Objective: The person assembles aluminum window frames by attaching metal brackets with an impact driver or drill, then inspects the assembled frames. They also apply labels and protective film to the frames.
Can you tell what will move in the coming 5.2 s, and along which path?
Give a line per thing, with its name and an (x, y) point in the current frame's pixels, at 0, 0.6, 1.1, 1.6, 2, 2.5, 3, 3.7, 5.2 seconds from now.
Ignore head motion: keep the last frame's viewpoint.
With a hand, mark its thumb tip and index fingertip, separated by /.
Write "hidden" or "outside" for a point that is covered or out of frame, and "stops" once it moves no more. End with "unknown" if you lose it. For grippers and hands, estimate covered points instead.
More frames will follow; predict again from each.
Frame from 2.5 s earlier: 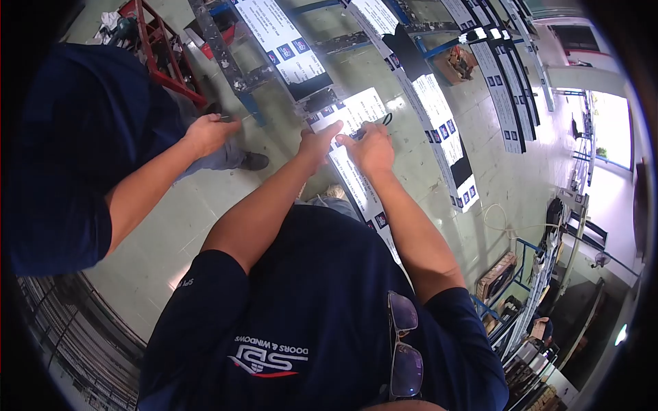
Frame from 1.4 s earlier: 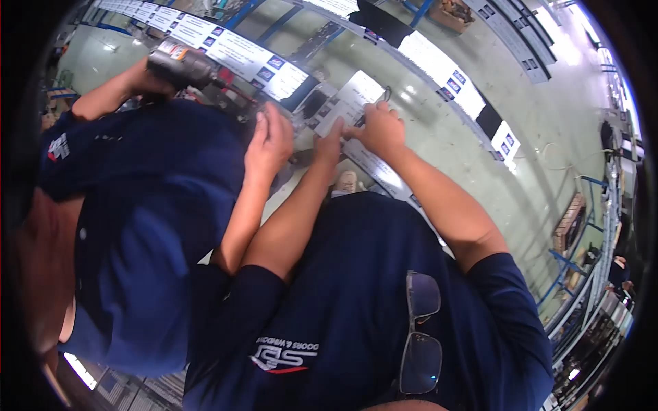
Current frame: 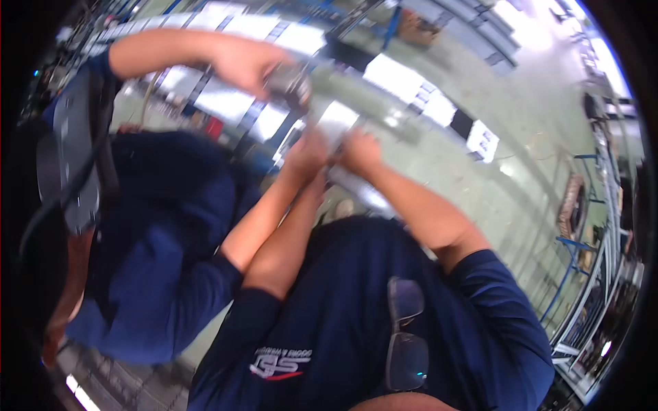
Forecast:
left hand: (322, 182)/(334, 176) (318, 149)/(315, 135) (315, 145)/(311, 128) (314, 147)/(309, 132) (316, 147)/(310, 133) (289, 122)/(300, 112) (328, 151)/(324, 153) (327, 148)/(315, 158) (323, 152)/(326, 160)

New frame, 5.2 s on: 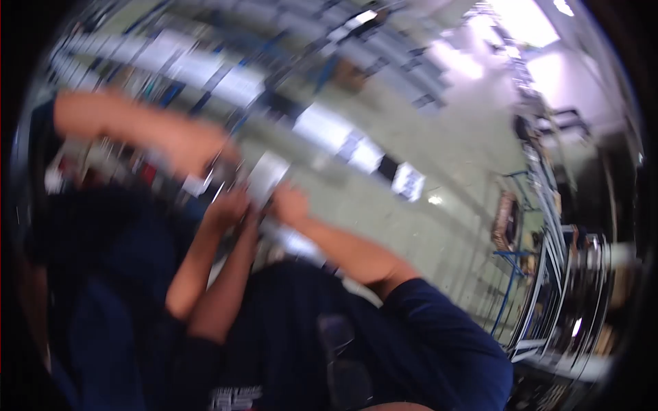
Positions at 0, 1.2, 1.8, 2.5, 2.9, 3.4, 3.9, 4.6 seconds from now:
left hand: (253, 204)/(256, 211) (253, 202)/(245, 201) (254, 201)/(247, 197) (256, 201)/(246, 203) (260, 202)/(253, 205) (268, 204)/(260, 207) (257, 200)/(250, 201) (256, 200)/(251, 204)

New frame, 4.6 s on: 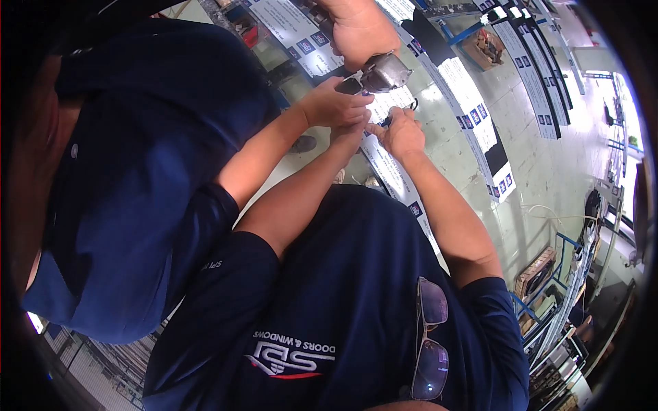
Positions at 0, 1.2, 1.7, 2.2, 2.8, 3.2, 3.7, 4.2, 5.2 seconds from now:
short aluminum profile piece with white printed film: (389, 104) (378, 102) (381, 127) (421, 148) outside outside (467, 14) (514, 302) (501, 304)
yellow tape measure with black strap: (391, 119) (392, 118) (445, 164) (467, 225) (454, 206) (451, 215) (445, 204) (443, 297) (454, 316)
left hand: (371, 113)/(358, 115) (368, 110)/(355, 109) (361, 132)/(354, 137) (392, 152)/(385, 149) outside outside outside/(464, 23) (494, 293)/(490, 285) (479, 297)/(480, 267)
right hand: (368, 129)/(394, 118) (370, 128)/(395, 118) (425, 164)/(442, 156) (458, 218)/(464, 211) (443, 194)/(450, 191) (439, 200)/(450, 200) (433, 189)/(446, 187) (436, 289)/(449, 283) (467, 319)/(471, 297)

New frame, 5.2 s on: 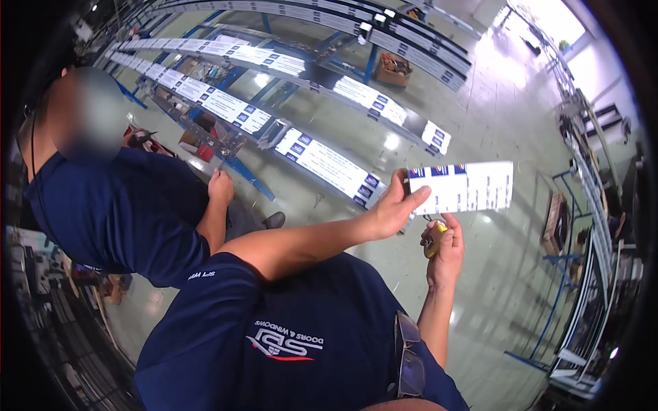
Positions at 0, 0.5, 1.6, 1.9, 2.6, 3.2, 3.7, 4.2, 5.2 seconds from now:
short aluminum profile piece with white printed film: (460, 187) (387, 124) (329, 59) (352, 82) (301, 58) (164, 73) (176, 169) (199, 135) (298, 120)
yellow tape measure with black strap: (435, 237) (380, 164) (318, 85) (338, 107) (296, 81) hidden hidden hidden hidden
yellow utility knife: hidden hidden hidden hidden hidden hidden hidden (235, 73) (335, 102)
left hand: (425, 189)/(416, 175) (343, 143)/(344, 142) (209, 70)/(209, 66) (210, 84)/(216, 80) (195, 48)/(201, 36) (156, 81)/(160, 79) (171, 170)/(178, 163) (208, 142)/(199, 138) (279, 135)/(281, 130)
right hand: (445, 226)/(440, 213) (384, 135)/(384, 129) (320, 64)/(331, 66) (343, 87)/(351, 90) (297, 62)/(301, 67) (207, 84)/(216, 79) (201, 91)/(206, 87) (218, 83)/(227, 80) (318, 101)/(325, 110)

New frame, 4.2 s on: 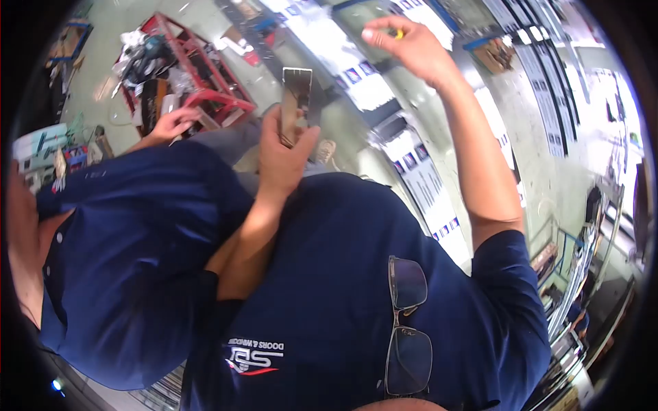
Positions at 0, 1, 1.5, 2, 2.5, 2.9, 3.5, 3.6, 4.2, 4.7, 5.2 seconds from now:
short aluminum profile piece with white printed film: (296, 106) (446, 162) (400, 154) (409, 172) (412, 184) (415, 192) (410, 178) (416, 185) (432, 219) (403, 169) (388, 128)
yellow utility knife: (397, 34) (490, 168) (454, 165) (457, 183) (451, 197) (460, 212) (462, 216) (462, 217) (464, 221) (428, 215) (392, 190)
left hand: (314, 130)/(293, 107) (421, 174)/(417, 152) (365, 153)/(372, 135) (378, 158)/(385, 148) (386, 163)/(391, 155) (385, 158)/(391, 155) (396, 155)/(403, 150) (403, 161)/(409, 156) (424, 191)/(426, 181) (405, 135)/(416, 103) (376, 135)/(411, 118)
right hand: (363, 36)/(370, 30) (480, 160)/(476, 165) (438, 161)/(437, 168) (440, 187)/(438, 187) (437, 208)/(432, 190) (449, 228)/(435, 214) (506, 178)/(504, 137) (574, 114)/(578, 114) (463, 229)/(446, 203) (423, 197)/(413, 193) (392, 166)/(377, 159)

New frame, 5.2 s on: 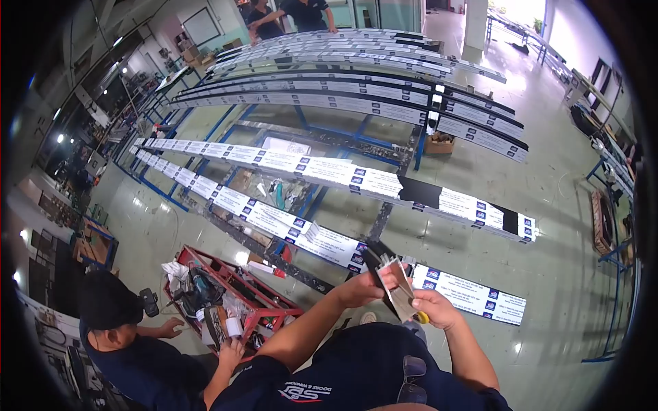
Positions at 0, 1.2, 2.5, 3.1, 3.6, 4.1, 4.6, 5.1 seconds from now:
short aluminum profile piece with white printed film: (394, 285) (373, 262) (395, 276) (401, 275) (401, 276) (374, 280) (385, 287) (397, 290)
yellow utility knife: (422, 316) (404, 312) (411, 306) (413, 309) (412, 309) (417, 306) (401, 318) (407, 318)
left hand: (387, 296)/(404, 267) (374, 268)/(373, 263) (394, 283)/(393, 273) (390, 299)/(392, 269) (391, 301)/(394, 273) (364, 285)/(380, 279) (372, 297)/(393, 289) (393, 291)/(395, 281)
right hand: (411, 304)/(401, 306) (392, 314)/(389, 305) (396, 305)/(401, 306) (399, 305)/(401, 304) (398, 307)/(402, 305) (403, 304)/(407, 297) (386, 315)/(389, 320) (393, 313)/(396, 321)

